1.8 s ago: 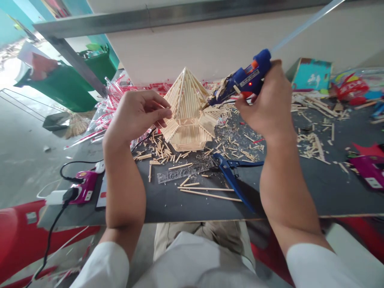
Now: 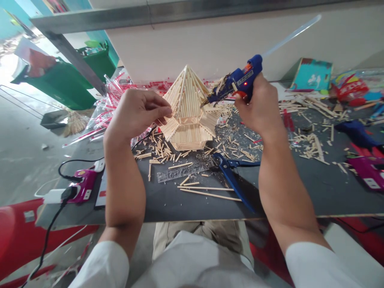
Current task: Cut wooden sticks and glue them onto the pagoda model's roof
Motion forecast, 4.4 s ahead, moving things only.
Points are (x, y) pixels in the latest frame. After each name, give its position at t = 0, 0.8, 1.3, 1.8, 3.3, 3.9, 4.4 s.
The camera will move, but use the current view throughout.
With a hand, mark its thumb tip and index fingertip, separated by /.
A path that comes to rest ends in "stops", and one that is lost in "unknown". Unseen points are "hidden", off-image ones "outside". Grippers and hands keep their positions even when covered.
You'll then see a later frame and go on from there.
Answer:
blue hot glue gun: (240, 82) (263, 102) (265, 111) (271, 134) stops
short wooden stick piece: hidden hidden (187, 115) (194, 120) (206, 128) (196, 122) (197, 121)
left hand: (172, 111)/(170, 110) (171, 110)/(169, 108) (186, 119)/(188, 115) (192, 123)/(190, 121) (207, 128)/(207, 108) (200, 123)/(198, 100) (201, 123)/(200, 102)
right hand: (239, 94)/(240, 73) (255, 112)/(265, 110) (235, 107)/(227, 106) (197, 121)/(197, 119) (215, 129)/(217, 126) (196, 128)/(194, 116) (199, 127)/(196, 121)

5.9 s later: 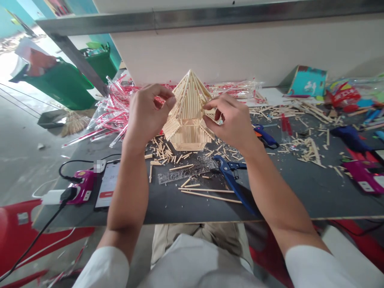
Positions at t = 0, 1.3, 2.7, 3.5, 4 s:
right hand: (208, 116)/(203, 111) (203, 118)/(199, 113) (202, 111)/(208, 110) (200, 115)/(207, 115) (213, 113)/(220, 128)

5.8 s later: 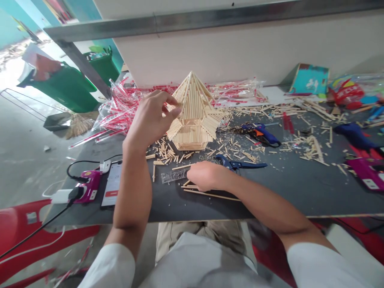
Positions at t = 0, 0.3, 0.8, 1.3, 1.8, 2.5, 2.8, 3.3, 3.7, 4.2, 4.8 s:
short wooden stick piece: hidden hidden (204, 149) (218, 130) (209, 126) (207, 118) (206, 118) (204, 119) (203, 119) hidden hidden
left hand: (180, 111)/(178, 107) (181, 111)/(179, 107) (179, 109)/(179, 104) (199, 123)/(201, 116) (208, 124)/(204, 135) (207, 125)/(205, 136) (207, 126)/(206, 136) (205, 126)/(205, 136) (205, 126)/(205, 135) (193, 155)/(194, 156) (191, 183)/(193, 180)
right hand: (201, 187)/(197, 184) (200, 190)/(196, 184) (212, 158)/(212, 158) (219, 138)/(218, 131) (209, 137)/(212, 128) (204, 115)/(212, 113) (202, 114)/(211, 112) (202, 114)/(208, 111) (202, 115)/(212, 113) (222, 130)/(223, 129) (214, 155)/(210, 156)

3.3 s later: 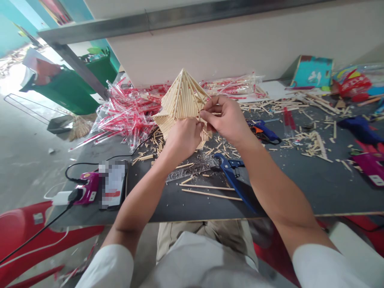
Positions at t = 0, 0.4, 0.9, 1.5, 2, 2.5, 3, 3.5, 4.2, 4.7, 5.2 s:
left hand: (200, 125)/(201, 135) (200, 125)/(201, 134) (189, 155)/(190, 156) (188, 183)/(190, 180) (182, 179)/(184, 179) (159, 157)/(164, 153) (160, 146)/(161, 145) (138, 132)/(139, 131) (132, 134)/(132, 133) (133, 131)/(133, 132) (147, 135)/(149, 134)
right hand: (196, 113)/(203, 109) (196, 114)/(207, 111) (217, 129)/(219, 128) (212, 154)/(208, 155) (208, 152)/(209, 154) (207, 147)/(207, 150) (214, 142)/(207, 143) (217, 134)/(213, 131) (240, 132)/(229, 132) (258, 115)/(258, 110) (243, 144)/(241, 141)

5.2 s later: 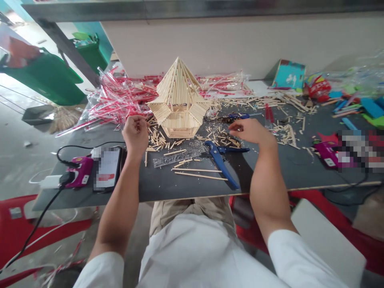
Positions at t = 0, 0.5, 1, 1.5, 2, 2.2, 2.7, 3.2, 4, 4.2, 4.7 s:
left hand: (143, 120)/(145, 119) (150, 123)/(151, 121) (171, 143)/(168, 144) (137, 140)/(140, 138) (146, 131)/(147, 128) (152, 130)/(148, 130) (148, 131)/(147, 132) (141, 123)/(141, 122) (191, 114)/(189, 119) stops
right hand: (231, 133)/(229, 131) (226, 135)/(223, 132) (223, 140)/(223, 139) (221, 137)/(221, 137) (219, 138)/(220, 138) (219, 137)/(220, 138) (218, 137)/(220, 138) (219, 130)/(219, 130) (190, 104)/(194, 96) (188, 101)/(195, 96) (188, 105)/(195, 102)

